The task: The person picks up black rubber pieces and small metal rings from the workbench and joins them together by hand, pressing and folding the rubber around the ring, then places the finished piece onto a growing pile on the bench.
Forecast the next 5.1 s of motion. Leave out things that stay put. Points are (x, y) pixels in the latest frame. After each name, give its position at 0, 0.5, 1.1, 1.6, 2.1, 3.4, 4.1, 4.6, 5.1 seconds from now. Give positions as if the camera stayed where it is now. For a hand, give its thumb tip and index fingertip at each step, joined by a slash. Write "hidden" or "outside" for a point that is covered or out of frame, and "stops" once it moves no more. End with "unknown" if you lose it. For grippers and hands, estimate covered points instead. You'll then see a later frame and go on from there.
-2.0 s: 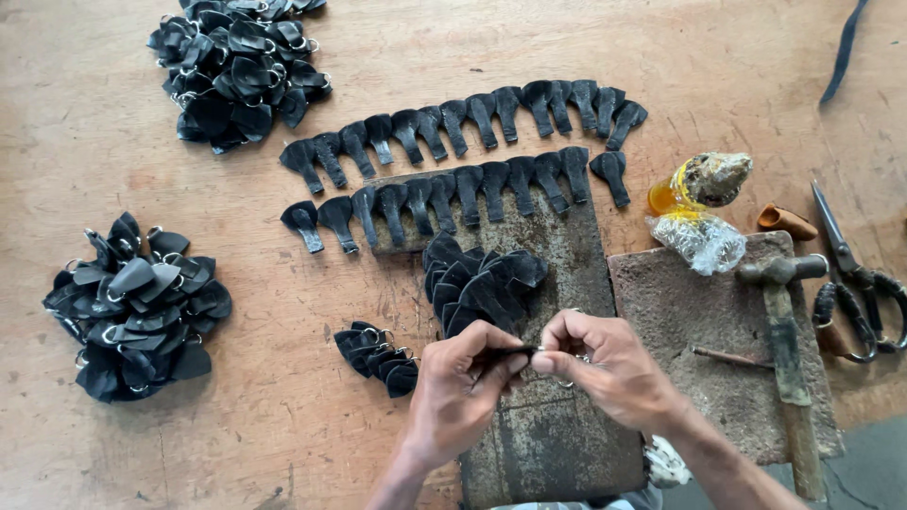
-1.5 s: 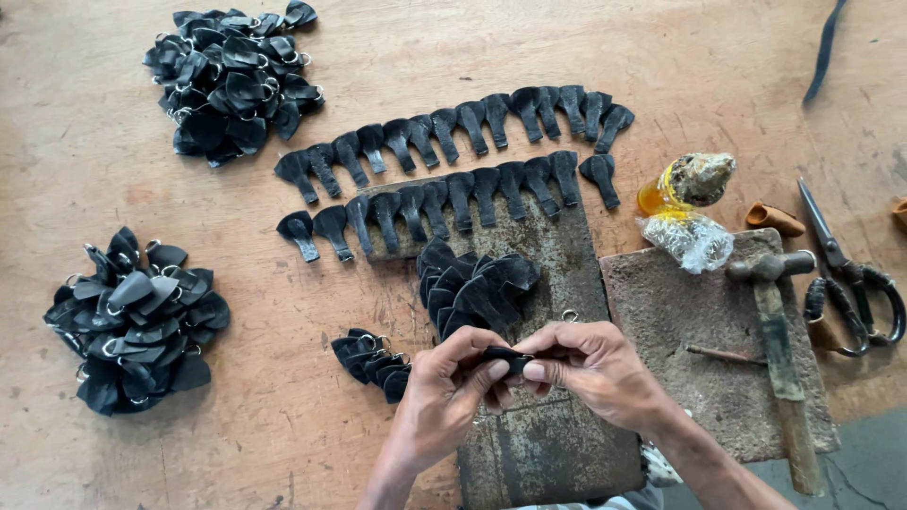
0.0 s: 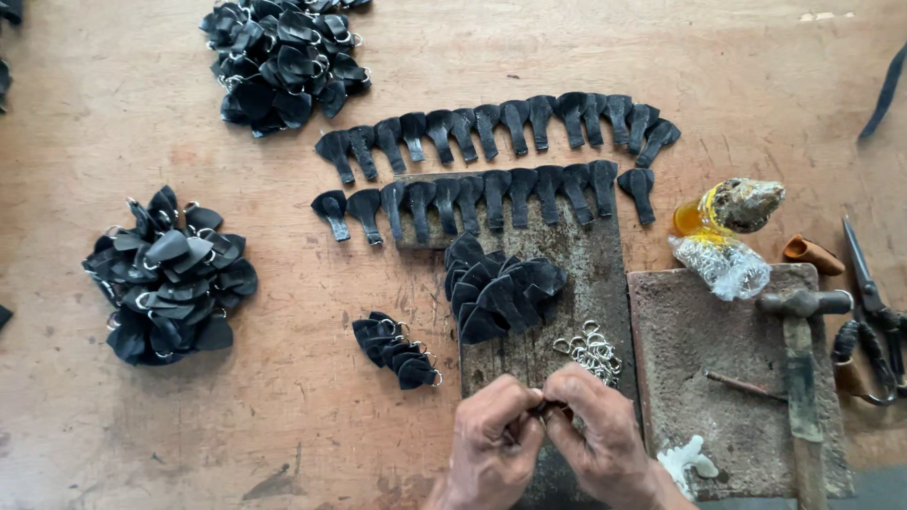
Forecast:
black rubber tab with metal ring: (540, 408) (409, 381) (409, 367) stops
black rubber piece: (537, 280) (537, 280) (545, 286) (545, 293) (538, 332) (512, 342) (516, 352) (518, 351) (517, 362)
left hand: (533, 414)/(537, 403) (418, 390)/(410, 370) (529, 278)/(539, 258) (543, 271)/(536, 258) (527, 343)/(557, 303) (520, 344)/(516, 341) (528, 354)/(543, 343) (532, 353)/(542, 345) (532, 361)/(539, 355)
right hand: (543, 407)/(541, 401) (570, 361)/(568, 338) (557, 337)/(556, 328) (579, 356)/(580, 348) (572, 357)/(575, 350) (548, 365)/(547, 333) (551, 369)/(548, 346) (554, 372)/(555, 352) (548, 376)/(548, 358)

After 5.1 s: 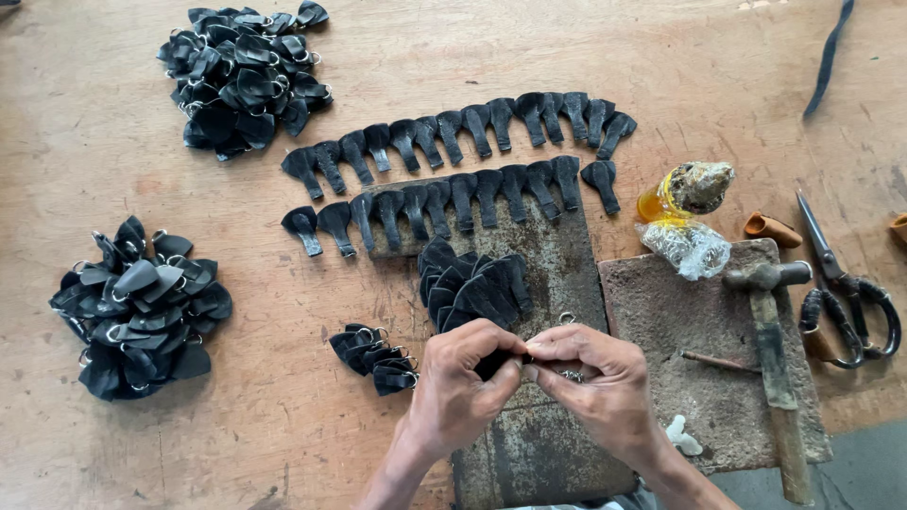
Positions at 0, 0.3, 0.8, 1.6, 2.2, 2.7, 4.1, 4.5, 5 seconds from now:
black rubber piece: (500, 361) (500, 361) (512, 351) (508, 368) (514, 369) (523, 349) (520, 345) (518, 347) (527, 331)
small metal ring: (533, 353) (532, 354) (531, 356) (528, 362) (521, 366) (529, 349) (527, 344) (534, 352) (547, 329)
left hand: (515, 359)/(521, 353) (520, 355)/(518, 346) (523, 361)/(524, 338) (526, 381)/(532, 353) (518, 384)/(525, 354) (514, 356)/(508, 325) (524, 357)/(524, 331) (529, 359)/(509, 344) (531, 372)/(524, 340)
right hand: (533, 373)/(531, 354) (534, 369)/(532, 353) (539, 369)/(530, 349) (536, 361)/(539, 331) (547, 363)/(547, 338) (559, 356)/(550, 342) (557, 347)/(544, 337) (546, 367)/(532, 338) (559, 341)/(555, 335)

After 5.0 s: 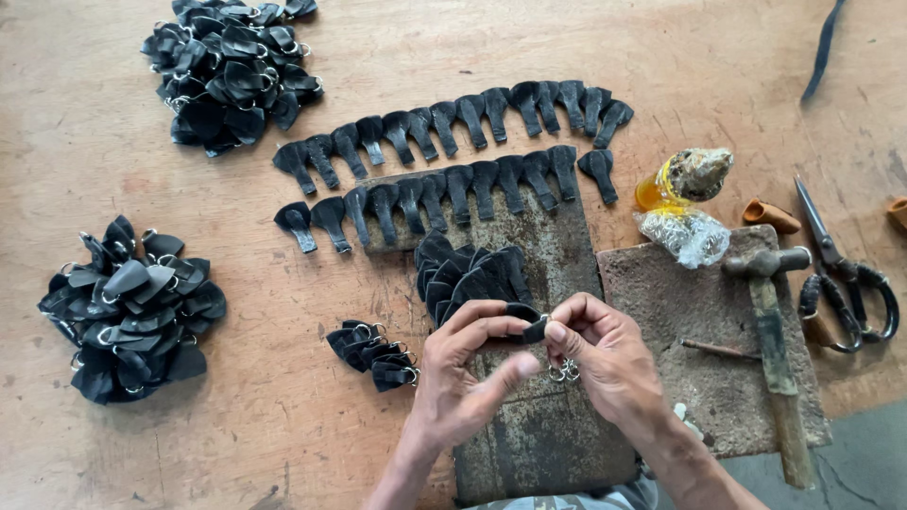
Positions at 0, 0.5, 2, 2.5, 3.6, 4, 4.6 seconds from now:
black rubber piece: (526, 323) (517, 328) (517, 330) (519, 330) (517, 331) (511, 343) (517, 363)
small metal ring: (546, 320) (539, 330) hidden hidden (534, 330) (528, 335) hidden
left hand: (531, 364)/(523, 333) (520, 342)/(518, 336) (501, 329)/(489, 308) (484, 313)/(498, 302) (515, 342)/(507, 337) (514, 352)/(514, 335) (514, 363)/(520, 356)
right hand: (558, 332)/(554, 327) (544, 347)/(528, 315) (537, 334)/(526, 318) (540, 331)/(529, 318) (534, 339)/(533, 326) (533, 350)/(536, 347) (546, 370)/(531, 373)

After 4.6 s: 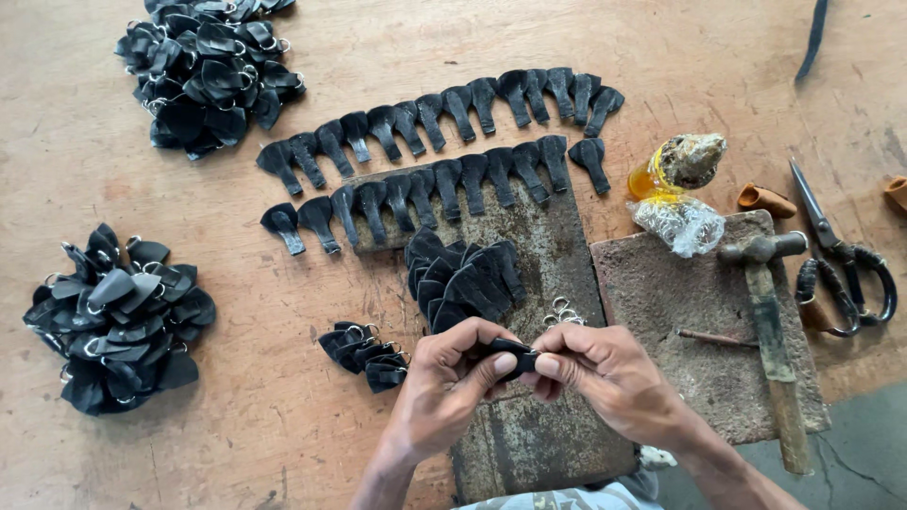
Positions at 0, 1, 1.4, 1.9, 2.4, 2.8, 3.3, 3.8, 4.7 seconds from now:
black rubber piece: (513, 358) (506, 344) (509, 345) (511, 372) (509, 343) (533, 397) (512, 341) (511, 405) hidden
left hand: (510, 358)/(516, 351) (510, 354)/(511, 339) (507, 358)/(517, 338) (513, 372)/(519, 371) (482, 339)/(504, 330) (533, 410)/(541, 393) (509, 350)/(514, 340) (510, 416)/(516, 399) (445, 341)/(423, 318)
right hand: (542, 364)/(528, 368) (531, 353)/(522, 346) (527, 358)/(517, 338) (528, 372)/(521, 367) (528, 347)/(519, 326) (567, 402)/(558, 380) (541, 355)/(528, 339) (522, 400)/(518, 392) (564, 314)/(570, 307)

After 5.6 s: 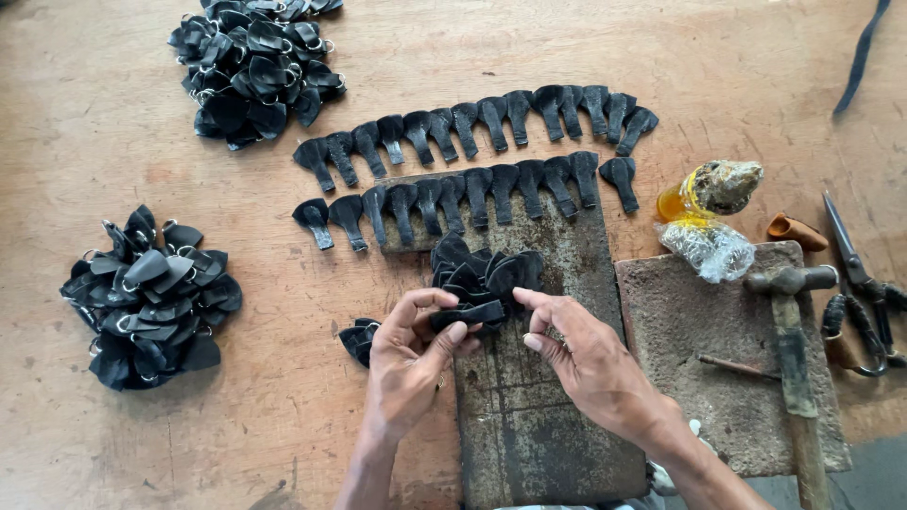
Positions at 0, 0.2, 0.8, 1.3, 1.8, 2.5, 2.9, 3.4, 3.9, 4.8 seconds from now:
black rubber piece: (468, 316) (482, 322) (506, 341) (499, 343) (506, 357) (518, 359) (523, 353) (526, 339) (527, 342) (533, 352)
small metal ring: hidden hidden (534, 334) (532, 336) (537, 348) (541, 354) (528, 351) (532, 340) (535, 340) (538, 348)
left hand: (457, 331)/(452, 308) (474, 331)/(475, 311) (513, 347)/(519, 329) (521, 345)/(522, 334) (524, 353)/(529, 339) (541, 368)/(541, 338) (532, 367)/(528, 338) (529, 360)/(531, 327) (535, 354)/(533, 330) (552, 378)/(519, 356)
right hand: (528, 342)/(523, 314) (532, 340)/(539, 335) (550, 337)/(537, 320) (538, 353)/(532, 325) (539, 366)/(535, 332) (553, 353)/(551, 320) (560, 354)/(553, 338) (570, 349)/(565, 330) (567, 350)/(564, 333) (545, 363)/(540, 349)

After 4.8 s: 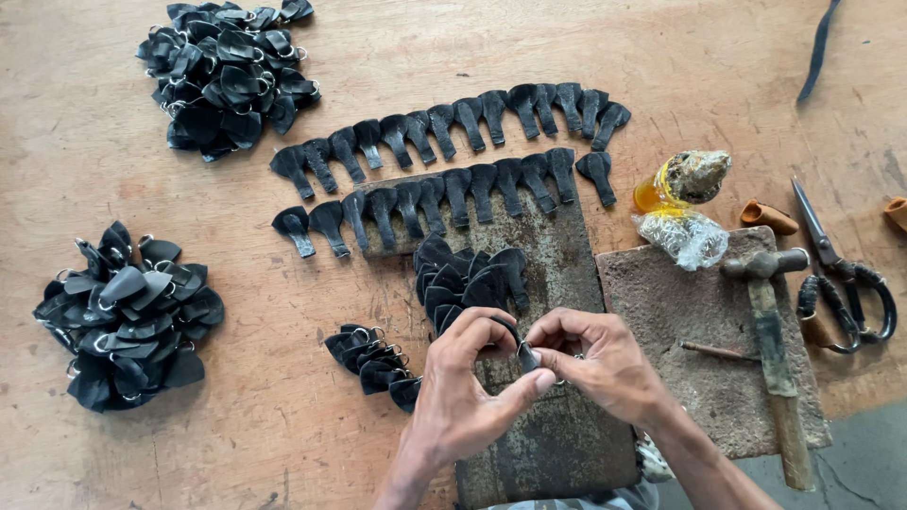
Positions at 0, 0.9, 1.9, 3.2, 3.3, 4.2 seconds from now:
left hand: (540, 374)/(507, 353) (518, 355)/(507, 355) (474, 316)/(486, 302) (504, 353)/(504, 348) (503, 353)/(502, 345) (513, 370)/(521, 354)
right hand: (534, 360)/(529, 346) (529, 351)/(519, 331) (530, 340)/(526, 328) (523, 350)/(518, 331) (522, 352)/(524, 346) (538, 363)/(529, 350)

